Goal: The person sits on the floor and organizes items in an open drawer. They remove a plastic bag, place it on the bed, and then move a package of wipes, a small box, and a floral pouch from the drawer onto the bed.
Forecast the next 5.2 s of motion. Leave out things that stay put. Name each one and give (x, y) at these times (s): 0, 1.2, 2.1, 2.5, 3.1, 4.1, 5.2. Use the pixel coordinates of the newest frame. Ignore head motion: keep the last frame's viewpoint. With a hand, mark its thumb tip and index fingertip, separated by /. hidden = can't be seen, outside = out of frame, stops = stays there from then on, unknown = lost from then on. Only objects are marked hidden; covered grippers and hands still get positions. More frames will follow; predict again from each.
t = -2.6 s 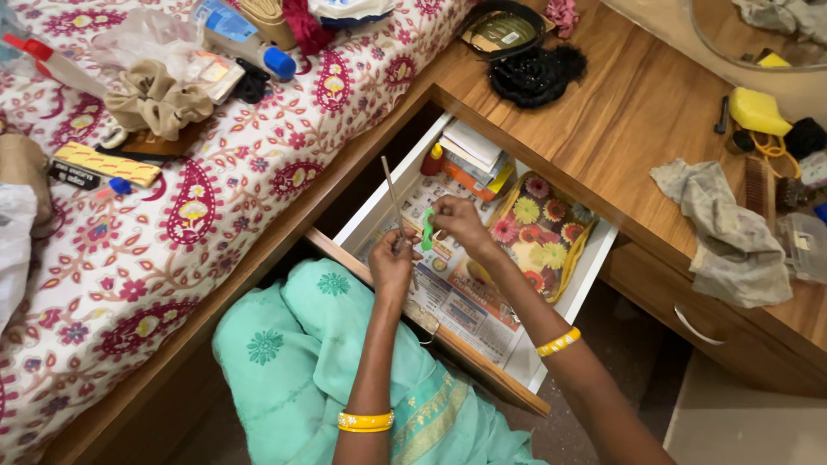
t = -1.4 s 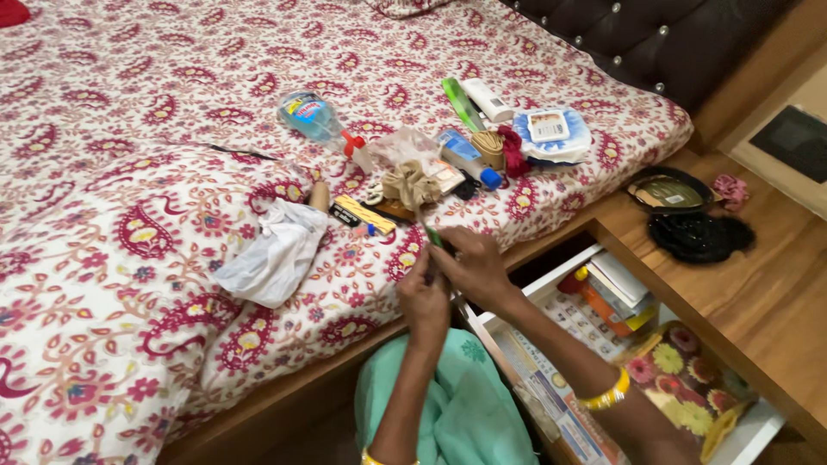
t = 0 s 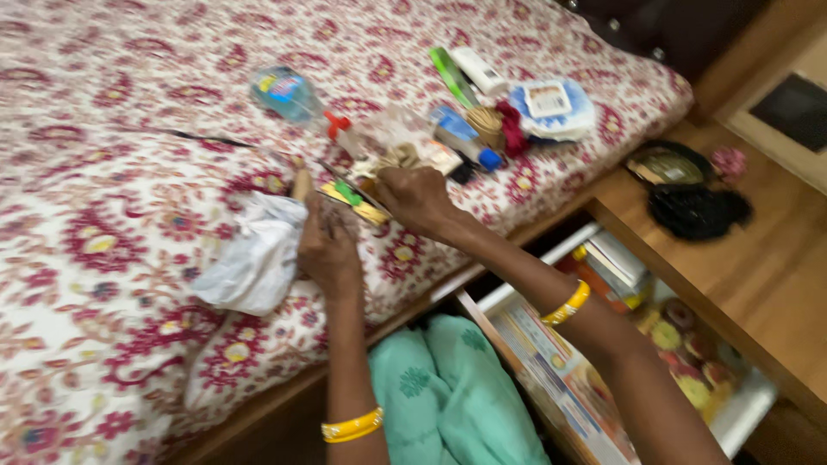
yellow floral pouch: (685, 355) (685, 355) (675, 368) (681, 369) (656, 378) (660, 372) outside
left hand: (330, 210)/(312, 191) (610, 383)/(607, 361) (598, 375)/(609, 347) (603, 379)/(603, 360) (585, 355)/(582, 353) (587, 352)/(584, 348) (786, 353)/(815, 309)
right hand: (380, 187)/(388, 186) (644, 402)/(643, 387) (614, 400)/(607, 389) (623, 377)/(608, 363) (701, 385)/(705, 386) (667, 418)/(663, 414) outside

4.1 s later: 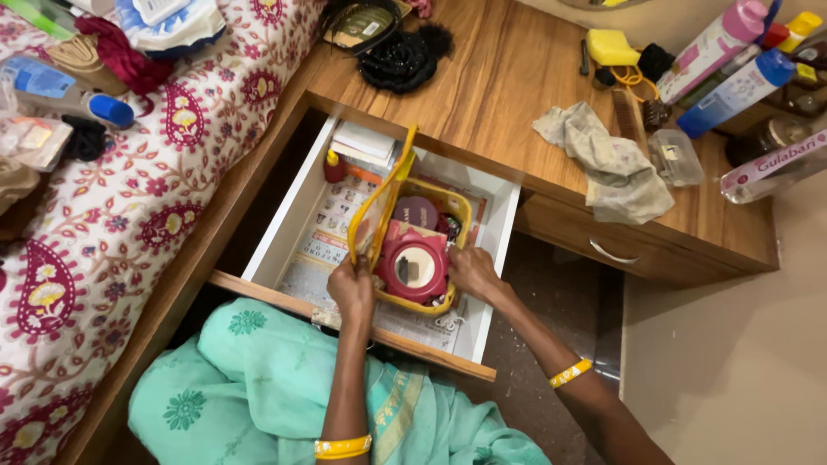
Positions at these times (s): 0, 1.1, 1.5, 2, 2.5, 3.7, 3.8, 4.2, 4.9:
yellow floral pouch: (413, 243) (520, 117) (531, 102) (527, 81) stops
small white string bundle: hidden (468, 310) (468, 310) (468, 310) hidden (359, 241) (355, 240) (349, 239) (359, 242)
grey box with stacked white papers: (366, 145) (366, 145) (366, 145) (366, 145) (366, 145) (366, 145) (366, 145) (351, 140) (373, 127)
left hand: (361, 258)/(361, 254) (487, 173)/(488, 126) (417, 242)/(408, 208) (396, 266)/(391, 243) (398, 266)/(391, 243) (363, 247)/(355, 242) stops
right hand: (457, 267)/(454, 264) (575, 153)/(581, 138) (480, 159)/(496, 135) (481, 177)/(484, 168) (450, 332)/(447, 329) (381, 195)/(383, 177) (374, 184)/(372, 163) (370, 168)/(360, 138) (391, 159)/(390, 130)

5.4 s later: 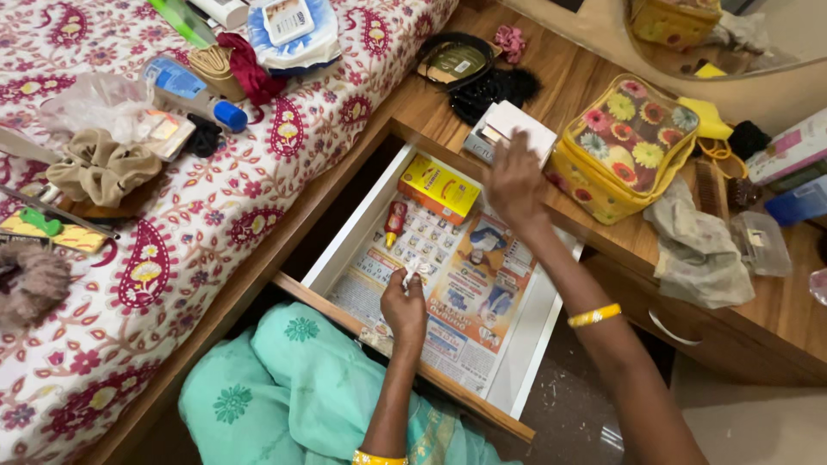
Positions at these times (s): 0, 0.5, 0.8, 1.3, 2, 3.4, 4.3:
small white string bundle: (416, 270) (397, 269) (398, 267) (420, 273) hidden (571, 112) (571, 112)
small red bottle with yellow cap: (394, 222) (396, 217) (404, 212) (435, 92) stops
right hand: (485, 170)/(498, 145) (387, 240)/(385, 221) (398, 211)/(400, 205) (427, 87)/(438, 88) (426, 254)/(426, 252) (469, 193)/(474, 195) (423, 229)/(450, 195)

